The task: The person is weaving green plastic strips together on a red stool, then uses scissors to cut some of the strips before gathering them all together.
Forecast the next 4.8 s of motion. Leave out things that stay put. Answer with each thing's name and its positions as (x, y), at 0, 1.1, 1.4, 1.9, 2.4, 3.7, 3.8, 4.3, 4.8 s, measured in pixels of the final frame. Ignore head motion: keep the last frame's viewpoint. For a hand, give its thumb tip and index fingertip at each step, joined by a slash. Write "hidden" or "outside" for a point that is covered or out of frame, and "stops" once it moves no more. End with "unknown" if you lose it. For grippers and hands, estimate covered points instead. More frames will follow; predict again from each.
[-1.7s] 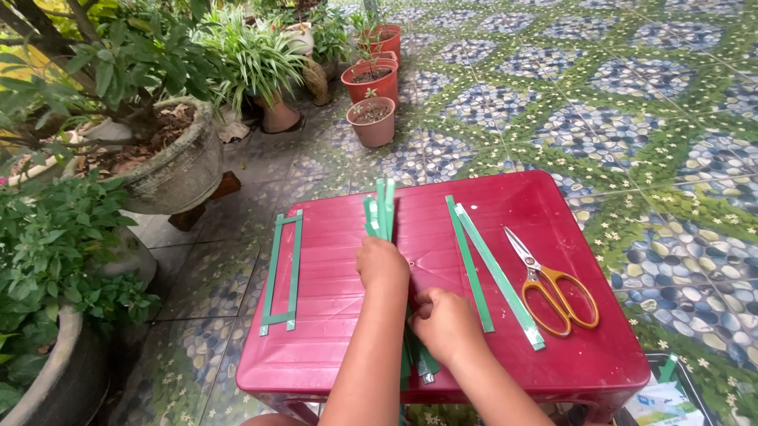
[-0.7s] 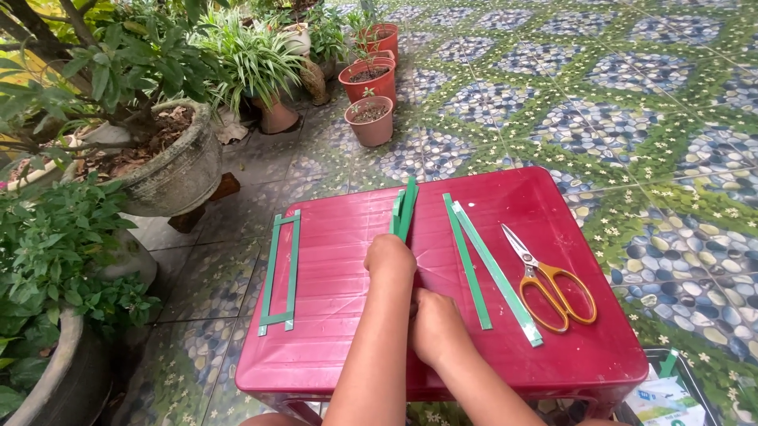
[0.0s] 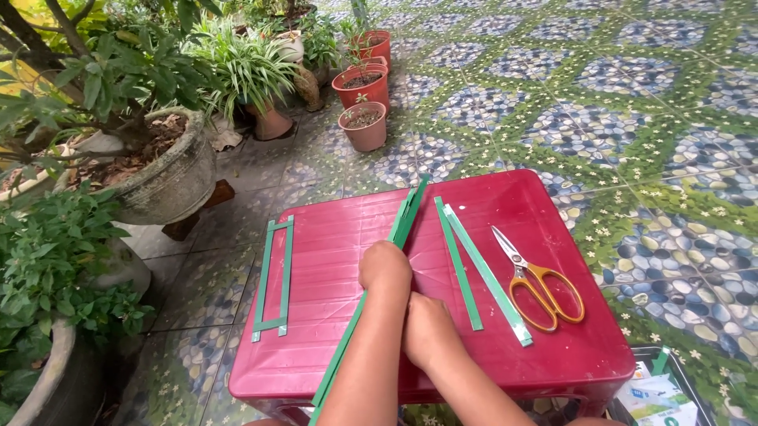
bundle of green plastic strips: (379, 272) (361, 261) (362, 260) (362, 269) (378, 285) (353, 288) (352, 288) (362, 286) (360, 288)
left hand: (387, 262)/(387, 257) (381, 257)/(372, 264) (384, 263)/(373, 244) (396, 277)/(390, 269) (403, 296)/(403, 288) (379, 276)/(355, 247) (376, 278)/(356, 262) (320, 275)/(343, 249) (309, 274)/(339, 246)
right hand: (409, 314)/(400, 317) (377, 326)/(373, 325) (376, 324)/(377, 324) (374, 324)/(377, 319) (381, 320)/(380, 317) (368, 330)/(379, 333) (365, 328)/(377, 335) (354, 325)/(369, 335) (353, 327)/(364, 340)

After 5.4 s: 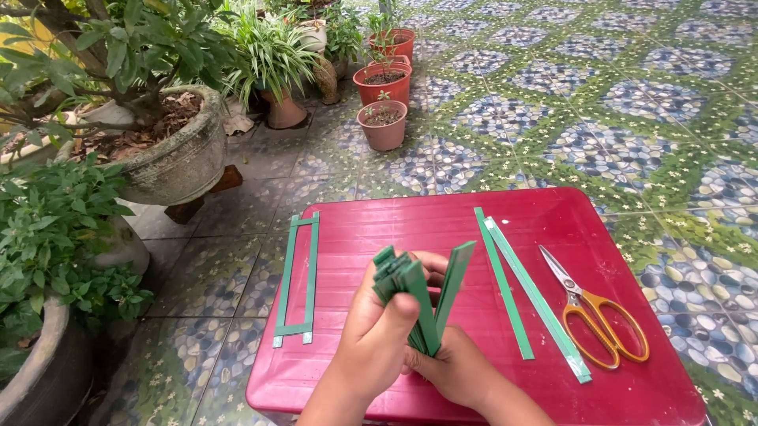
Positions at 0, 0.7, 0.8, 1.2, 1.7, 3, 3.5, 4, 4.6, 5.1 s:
bundle of green plastic strips: (420, 308) (417, 302) (420, 302) (414, 305) (423, 310) (420, 318) (416, 285) (343, 264) (360, 271) (361, 275)
left hand: (410, 299)/(434, 267) (418, 292)/(418, 272) (423, 294)/(424, 273) (406, 320)/(420, 284) (406, 302)/(425, 287) (416, 284)/(422, 252) (431, 287)/(430, 289) (349, 259)/(334, 251) (358, 255)/(339, 249) (363, 266)/(341, 238)
right hand: (399, 350)/(403, 365) (401, 355)/(428, 361) (404, 354)/(429, 361) (404, 354)/(408, 356) (401, 347)/(412, 357) (388, 362)/(414, 365) (403, 359)/(415, 356) (445, 308)/(441, 316) (537, 290)/(545, 286) (534, 299)/(542, 296)

